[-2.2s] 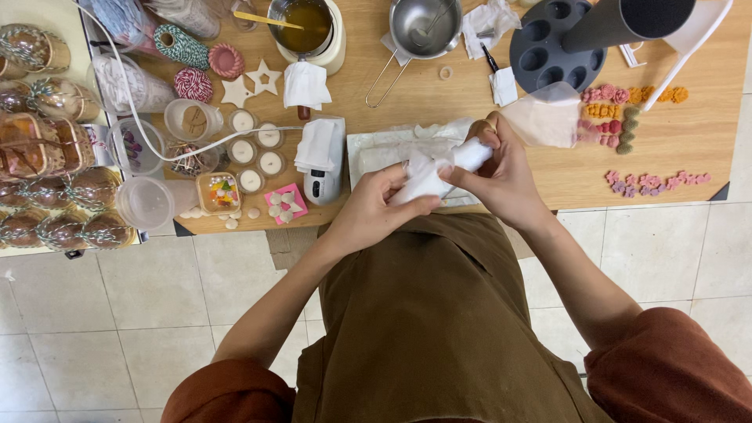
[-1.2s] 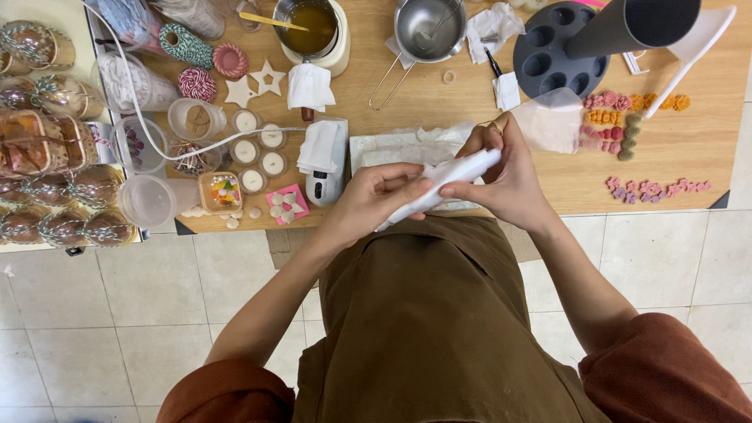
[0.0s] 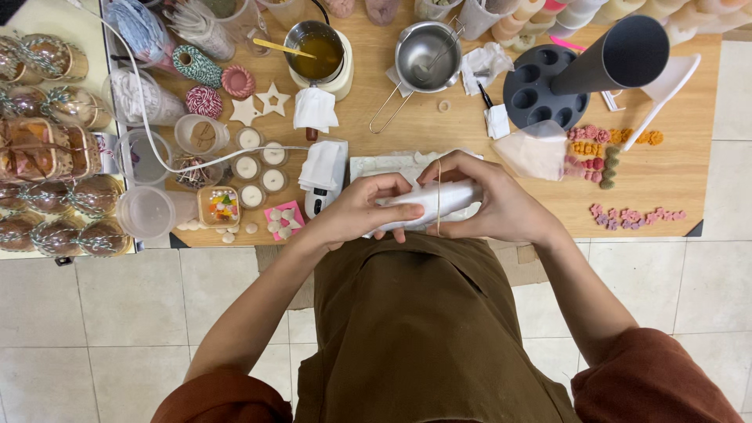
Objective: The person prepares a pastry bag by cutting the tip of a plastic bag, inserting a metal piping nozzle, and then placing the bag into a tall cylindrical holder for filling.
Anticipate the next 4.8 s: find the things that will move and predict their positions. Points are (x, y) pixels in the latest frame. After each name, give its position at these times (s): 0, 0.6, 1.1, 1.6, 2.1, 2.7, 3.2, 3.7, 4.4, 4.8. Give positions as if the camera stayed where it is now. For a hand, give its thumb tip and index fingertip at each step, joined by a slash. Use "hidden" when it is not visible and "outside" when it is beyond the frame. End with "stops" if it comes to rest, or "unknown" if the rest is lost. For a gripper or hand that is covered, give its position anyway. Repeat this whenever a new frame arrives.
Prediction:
white roll of plastic bags: (425, 204) (422, 174) (391, 138) (425, 138) (418, 196) outside outside outside hidden hidden
thin yellow rubber band: (439, 196) (422, 196) (392, 150) (489, 143) (427, 195) outside hidden hidden hidden hidden
left hand: (419, 213)/(413, 210) (407, 178)/(418, 182) (379, 151)/(391, 149) (412, 167)/(406, 159) (419, 213)/(408, 186) outside outside outside (388, 177)/(403, 160) (447, 213)/(455, 200)
right hand: (436, 233)/(428, 182) (425, 221)/(463, 173) (489, 155)/(485, 150) (462, 173)/(486, 84) (439, 206)/(439, 165) (496, 140)/(506, 114) (493, 94)/(503, 72) (476, 114)/(487, 97) (555, 174)/(554, 164) (508, 142)/(510, 139)

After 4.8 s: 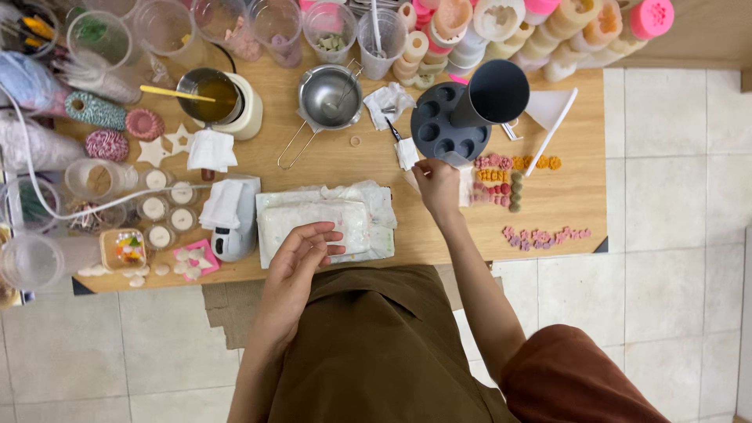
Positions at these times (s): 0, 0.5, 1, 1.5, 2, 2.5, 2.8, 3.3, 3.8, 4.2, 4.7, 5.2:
translucent plastic pastry bag: (462, 184) (462, 184) (462, 184) (462, 184) (462, 184) (462, 184) (462, 184) (462, 184) (388, 199) (366, 207) (333, 206) (329, 214)
black tool with white tissue wrap: (401, 142) (406, 137) (406, 139) (387, 134) (383, 134) (382, 133) (384, 131) (383, 137) stops
left hand: (319, 242)/(332, 229) (322, 275)/(329, 257) (315, 252)/(326, 236) (272, 245)/(282, 229) (268, 243)/(279, 228) (276, 245)/(285, 231) (284, 244)/(294, 230) (311, 238)/(318, 227) (361, 250)/(340, 213) (315, 185)/(308, 162) (275, 175)/(282, 191) (329, 241)/(301, 230)
right hand: (415, 167)/(419, 164) (405, 146)/(414, 143) (412, 151)/(414, 148) (394, 143)/(402, 137) (385, 141)/(405, 140) (396, 149)/(394, 142) (400, 149)/(404, 141) (460, 167)/(470, 148) (425, 175)/(427, 183) (421, 182)/(419, 206) (387, 205)/(373, 212) (362, 235)/(357, 237)

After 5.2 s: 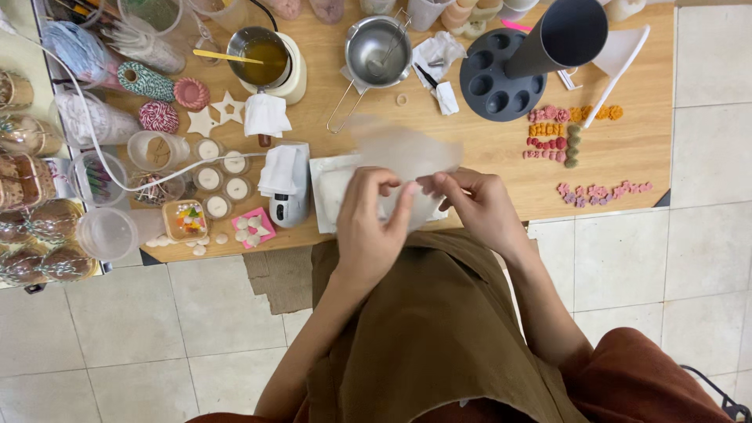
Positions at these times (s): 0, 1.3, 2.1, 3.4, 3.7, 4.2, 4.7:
translucent plastic pastry bag: (405, 162) (429, 186) (434, 141) (444, 184) (428, 204) (417, 208) (334, 242)
left hand: (412, 188)/(385, 177) (428, 194)/(407, 210) (456, 219)/(466, 210) (397, 152)/(379, 112) (361, 104)/(370, 71) (356, 150)/(376, 124) (222, 220)/(245, 191)
right hand: (437, 184)/(429, 188) (427, 180)/(459, 189) (436, 206)/(430, 160) (408, 149)/(394, 99) (395, 185)/(361, 148) (388, 215)/(357, 186) (383, 294)/(342, 275)

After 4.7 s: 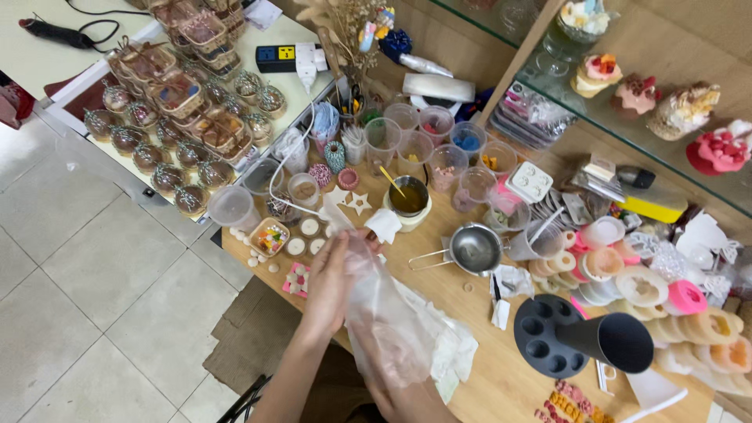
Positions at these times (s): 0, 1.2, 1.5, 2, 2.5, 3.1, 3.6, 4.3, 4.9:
translucent plastic pastry bag: (378, 308) (237, 138) (265, 116) (313, 136) (364, 221) (370, 240) (361, 255) stops
black scissors: hidden hidden hidden (448, 192) (426, 277) (407, 278) (405, 273) (400, 282) (398, 285)
left hand: (342, 234)/(364, 232) (260, 94)/(272, 108) (273, 95)/(281, 105) (329, 112)/(327, 121) (388, 192)/(398, 187) (394, 216)/(413, 197) (395, 220)/(396, 236) (398, 231)/(391, 251) (396, 232)/(390, 252)
right hand: (371, 375)/(364, 333) (403, 94)/(406, 86) (411, 76)/(413, 76) (456, 206)/(455, 211) (397, 290)/(392, 288) (415, 302)/(389, 319) (405, 293)/(392, 310) (393, 299)/(391, 317) (393, 302)/(392, 324)

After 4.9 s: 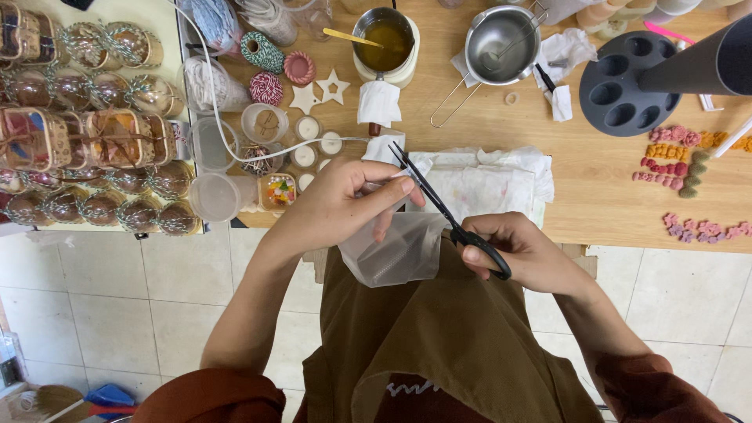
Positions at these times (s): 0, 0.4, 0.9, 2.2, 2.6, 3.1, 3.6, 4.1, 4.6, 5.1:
translucent plastic pastry bag: (394, 243) (394, 243) (393, 243) (392, 251) (390, 250) (391, 253) (391, 254) (390, 256) (380, 250) (306, 253)
black scissors: (454, 222) (454, 224) (453, 224) (461, 221) (458, 228) (459, 229) (459, 229) (458, 228) (497, 189) (390, 13)
left hand: (411, 184)/(420, 206) (412, 185)/(419, 208) (413, 187)/(418, 212) (424, 199)/(426, 222) (423, 201)/(423, 225) (427, 209)/(427, 233) (428, 208)/(429, 232) (427, 211)/(430, 234) (409, 192)/(423, 211) (257, 177)/(295, 187)
right hand: (463, 252)/(475, 267) (463, 255)/(474, 267) (463, 254)/(474, 267) (474, 251)/(482, 268) (485, 268)/(479, 279) (475, 264)/(480, 276) (472, 262)/(479, 275) (471, 261)/(475, 273) (488, 222)/(495, 230) (416, 45)/(429, 18)

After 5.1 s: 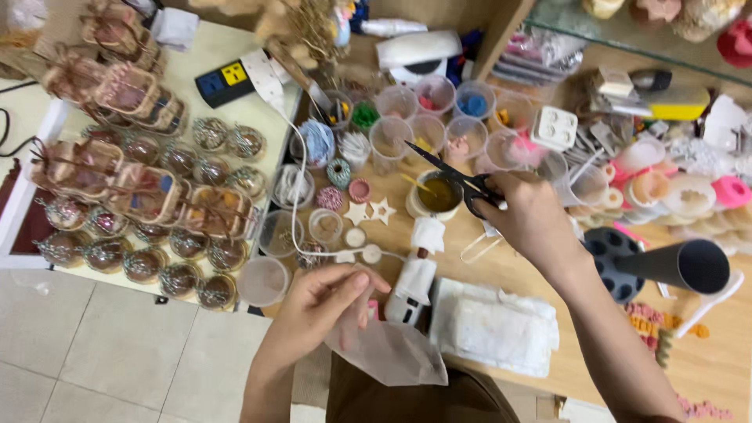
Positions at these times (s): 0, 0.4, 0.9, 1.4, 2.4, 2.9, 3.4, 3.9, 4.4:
translucent plastic pastry bag: (388, 350) (328, 307) (299, 282) (398, 312) (563, 347) (613, 352) (659, 349) (643, 365) (668, 388)
black scissors: (465, 180) (357, 74) (335, 75) (339, 94) stops
left hand: (362, 277)/(383, 290) (301, 250)/(327, 259) (267, 234)/(294, 242) (323, 184)/(339, 173) (560, 311)/(528, 297) (604, 334)/(595, 331) (679, 392)/(691, 386) outside (676, 366)/(638, 300)
right hand: (477, 203)/(489, 189) (379, 76)/(379, 66) (362, 87)/(362, 77) (502, 376)/(436, 280) (600, 353)/(601, 358) (615, 343)/(631, 345) (622, 389)/(630, 364) (618, 343)/(625, 304) (631, 362)/(660, 323)

